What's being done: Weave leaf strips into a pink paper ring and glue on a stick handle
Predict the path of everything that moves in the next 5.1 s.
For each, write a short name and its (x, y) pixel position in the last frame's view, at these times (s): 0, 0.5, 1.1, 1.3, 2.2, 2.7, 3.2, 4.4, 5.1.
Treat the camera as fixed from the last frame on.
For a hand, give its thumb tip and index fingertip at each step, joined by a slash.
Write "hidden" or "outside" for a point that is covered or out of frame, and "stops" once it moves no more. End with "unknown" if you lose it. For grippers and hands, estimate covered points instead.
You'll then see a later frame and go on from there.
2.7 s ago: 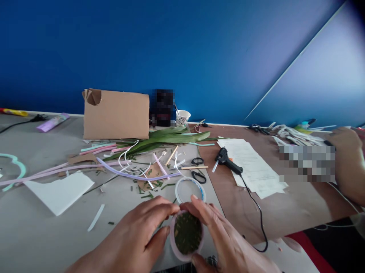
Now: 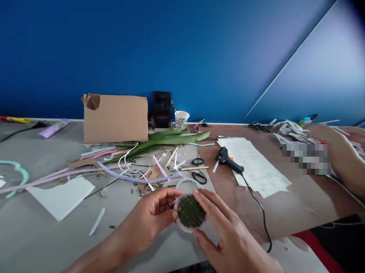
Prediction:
pink paper ring with woven green leaf strips: (190, 212) (185, 199) (182, 187) (180, 185) (177, 184) (179, 183) (172, 185) (167, 193) (168, 195)
left hand: (185, 212)/(189, 197) (179, 197)/(181, 187) (175, 194)/(175, 188) (177, 197)/(177, 195) (176, 196)/(178, 201) (174, 193)/(177, 195) (168, 189)/(166, 192) (164, 190)/(163, 184) (166, 188)/(166, 188)
right hand: (204, 226)/(193, 193) (201, 211)/(202, 174) (186, 191)/(187, 204) (184, 190)/(184, 202) (181, 191)/(183, 210) (181, 191)/(178, 208) (188, 185)/(184, 176) (182, 195)/(177, 193) (183, 195)/(180, 184)

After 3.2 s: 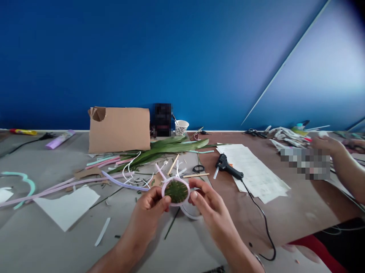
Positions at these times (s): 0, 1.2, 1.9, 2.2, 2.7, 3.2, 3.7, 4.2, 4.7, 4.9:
pink paper ring with woven green leaf strips: (176, 192) (172, 200) (173, 201) (172, 204) (170, 208) (173, 211) (174, 205) stops
left hand: (172, 196)/(170, 199) (168, 197)/(167, 191) (171, 195)/(170, 195) (171, 197)/(171, 194) (171, 196)/(168, 184) (170, 200)/(166, 182) (165, 197)/(164, 190) (167, 195)/(164, 193) (165, 196)/(169, 193) (174, 195)/(171, 198)
right hand: (191, 191)/(187, 183) (186, 201)/(181, 199) (186, 201)/(184, 191) (183, 197)/(172, 195) (178, 198)/(173, 197) (180, 197)/(174, 199) (183, 194)/(179, 194) (185, 197)/(182, 197) (187, 196)/(181, 197) (184, 198)/(178, 199)

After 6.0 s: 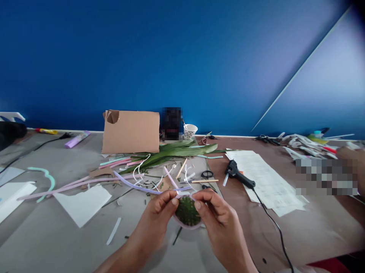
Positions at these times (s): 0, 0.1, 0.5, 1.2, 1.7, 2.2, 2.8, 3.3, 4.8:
pink paper ring with woven green leaf strips: (188, 212) (188, 212) (189, 212) (189, 217) (193, 221) (193, 224) (195, 218) (183, 204) (174, 199)
left hand: (182, 197)/(185, 200) (178, 195)/(182, 197) (180, 199)/(178, 184) (181, 199)/(183, 201) (186, 202)/(184, 209) (188, 209)/(187, 203) (186, 212)/(190, 200) (179, 199)/(180, 198) (170, 198)/(175, 200)
right hand: (197, 201)/(192, 203) (198, 202)/(193, 202) (199, 202)/(193, 205) (199, 207)/(193, 208) (199, 206)/(194, 208) (198, 208)/(192, 212) (199, 202)/(193, 207) (197, 196)/(192, 196) (181, 193)/(173, 196)

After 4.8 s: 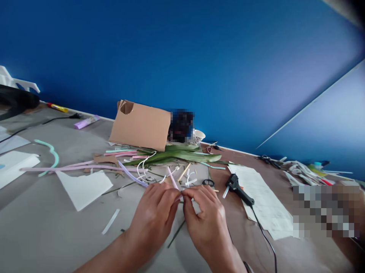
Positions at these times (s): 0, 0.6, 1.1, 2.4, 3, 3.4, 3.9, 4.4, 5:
pink paper ring with woven green leaf strips: (181, 200) (164, 186) (160, 181) (159, 185) (159, 184) (162, 187) (161, 186) stops
left hand: (176, 198)/(181, 201) (164, 181)/(166, 185) (160, 180)/(162, 180) (161, 184)/(164, 185) (159, 183)/(163, 182) (162, 186)/(166, 186) stops
right hand: (188, 195)/(180, 197) (188, 142)/(185, 133) (180, 139)/(178, 130) (180, 137)/(179, 126) (180, 150)/(175, 148) (177, 183)/(170, 184) (174, 185)/(168, 187) stops

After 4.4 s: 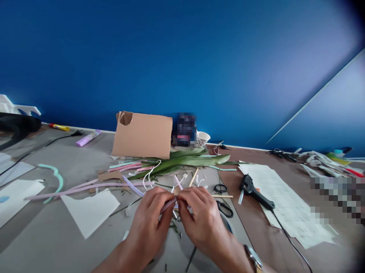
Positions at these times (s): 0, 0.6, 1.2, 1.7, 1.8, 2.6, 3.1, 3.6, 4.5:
pink paper ring with woven green leaf strips: (170, 204) (168, 205) (169, 205) (173, 204) (174, 204) (172, 202) (171, 202) (173, 204) (179, 213)
left hand: (171, 202)/(176, 202) (171, 202)/(176, 202) (172, 202)/(177, 203) (170, 205)/(178, 205) (170, 206)/(178, 207) (169, 203)/(175, 202) (167, 200)/(170, 201) (174, 199)/(170, 195) (178, 198)/(173, 194)
right hand: (183, 200)/(177, 206) (181, 200)/(176, 205) (184, 200)/(179, 206) (182, 201)/(177, 206) (183, 202)/(179, 207) (185, 194)/(185, 196) (186, 195)/(184, 198) (184, 195)/(184, 198) (182, 196)/(180, 195)

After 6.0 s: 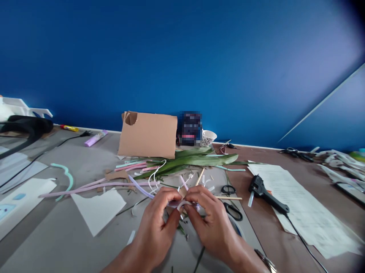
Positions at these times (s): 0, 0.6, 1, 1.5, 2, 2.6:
pink paper ring with woven green leaf strips: (182, 209) (184, 209) (188, 190) (183, 196) (182, 190) (188, 187)
left hand: (177, 206)/(183, 202) (178, 207)/(183, 203) (174, 193)/(181, 202) (181, 201)/(177, 204) (178, 195)/(175, 193) (182, 201)/(179, 199)
right hand: (187, 204)/(182, 205) (193, 205)/(183, 202) (203, 198)/(189, 196) (196, 189)/(189, 182) (180, 193)/(177, 190) (187, 187)/(187, 186)

